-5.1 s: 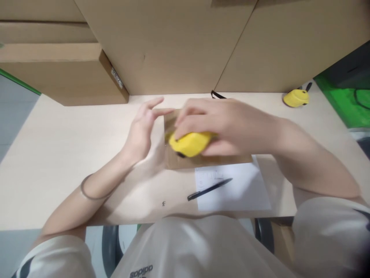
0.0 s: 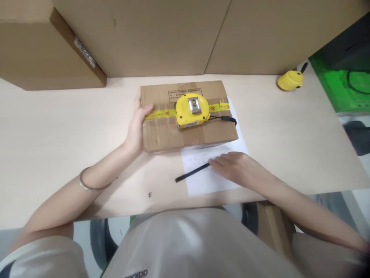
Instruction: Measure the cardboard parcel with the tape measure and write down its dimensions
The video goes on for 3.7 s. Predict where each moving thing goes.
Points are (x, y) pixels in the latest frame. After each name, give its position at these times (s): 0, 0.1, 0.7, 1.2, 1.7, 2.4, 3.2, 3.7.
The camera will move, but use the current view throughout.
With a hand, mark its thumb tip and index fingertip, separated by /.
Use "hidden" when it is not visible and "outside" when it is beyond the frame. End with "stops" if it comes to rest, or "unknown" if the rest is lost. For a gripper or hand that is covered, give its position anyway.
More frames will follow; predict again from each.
yellow tape measure with metal clip: (193, 110) (193, 110) (193, 110) (193, 110) (193, 110) (193, 110) (193, 110) (171, 101)
black pen: (197, 170) (196, 169) (235, 172) (231, 174) (231, 172) (232, 172) (204, 167) (204, 167)
right hand: (223, 161)/(216, 166) (220, 163)/(219, 169) (202, 171)/(206, 173) (199, 170)/(204, 175) (198, 170)/(204, 176) (200, 174)/(209, 177) unknown

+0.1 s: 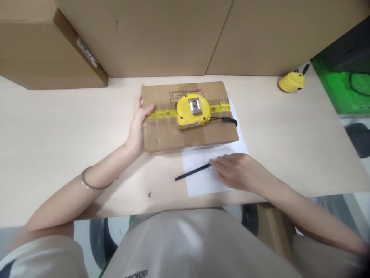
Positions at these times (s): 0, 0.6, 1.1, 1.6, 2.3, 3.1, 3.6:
yellow tape measure with metal clip: (193, 111) (193, 111) (193, 111) (193, 111) (193, 111) (193, 111) (172, 101)
black pen: (197, 170) (232, 169) (226, 169) (225, 167) (229, 170) (204, 167) (204, 167)
left hand: (154, 106)/(150, 86) (150, 107)/(146, 94) (152, 108)/(147, 95) (151, 107)/(148, 94) (152, 108)/(148, 95) (153, 106)/(154, 90) (123, 93)/(156, 98)
right hand: (221, 164)/(220, 169) (202, 172)/(207, 174) (199, 170)/(204, 176) (198, 171)/(204, 176) (200, 174)/(209, 178) unknown

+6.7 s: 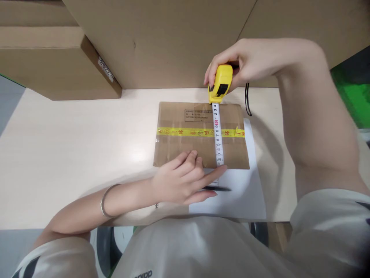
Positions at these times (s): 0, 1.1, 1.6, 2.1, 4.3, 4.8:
cardboard parcel with yellow tape stripe: (201, 134) (201, 134) (213, 125) (215, 141) (215, 149) (206, 140)
yellow tape measure with metal clip: (221, 83) (308, 118) (353, 129) hidden (155, 126) (214, 121)
left hand: (216, 198)/(223, 168) (156, 119)/(153, 103) (145, 115)/(165, 86) (168, 177)/(141, 114) (159, 180)/(141, 122) (162, 117)/(171, 112)
right hand: (223, 89)/(208, 84) (279, 137)/(271, 128) (349, 140)/(312, 141) unknown

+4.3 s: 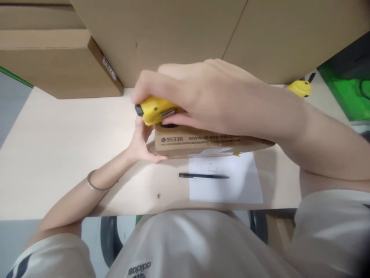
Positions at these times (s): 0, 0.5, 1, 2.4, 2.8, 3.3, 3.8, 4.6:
cardboard parcel with yellow tape stripe: (212, 137) (204, 131) stops
yellow tape measure with metal clip: (157, 110) (210, 109) (199, 120) (199, 120) (199, 120) (199, 120) (199, 120) (198, 125)
black pen: (204, 176) (204, 176) (204, 176) (238, 184) (241, 187) (245, 188) (205, 188) (203, 178)
left hand: (160, 170)/(144, 112) (163, 109)/(171, 106) (165, 108)/(171, 106) (170, 114)/(170, 108) (169, 115)/(169, 108) (168, 114)/(169, 109) (168, 115)/(170, 108) (153, 110)/(172, 109)
right hand: (163, 116)/(135, 101) (204, 111)/(197, 90) unknown

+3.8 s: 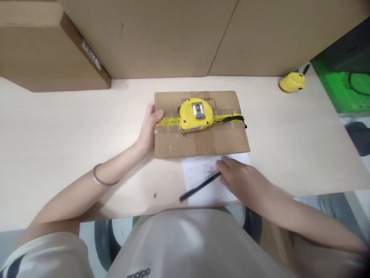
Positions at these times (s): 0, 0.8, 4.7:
cardboard parcel with yellow tape stripe: (199, 124) (199, 124) (206, 128)
yellow tape measure with metal clip: (196, 115) (195, 119) (285, 91)
black pen: (202, 185) (202, 176) (202, 176)
left hand: (162, 109)/(164, 101) (145, 104)/(166, 102) (162, 117)/(163, 88)
right hand: (230, 173)/(222, 176) (186, 137)/(189, 99) (276, 96)/(266, 101)

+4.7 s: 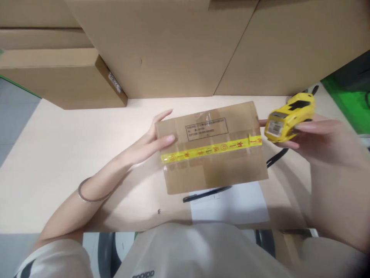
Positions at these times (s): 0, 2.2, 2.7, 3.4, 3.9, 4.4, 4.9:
cardboard parcel with yellow tape stripe: (212, 148) (208, 142) (202, 145) stops
yellow tape measure with metal clip: (290, 118) hidden (202, 131) stops
black pen: (207, 193) (207, 193) (207, 193) (207, 194) (251, 199) (240, 200) (238, 199)
left hand: (171, 139)/(173, 112) (166, 127)/(160, 102) (169, 121)/(173, 120) (172, 124)/(172, 119) (171, 124)/(172, 121) stops

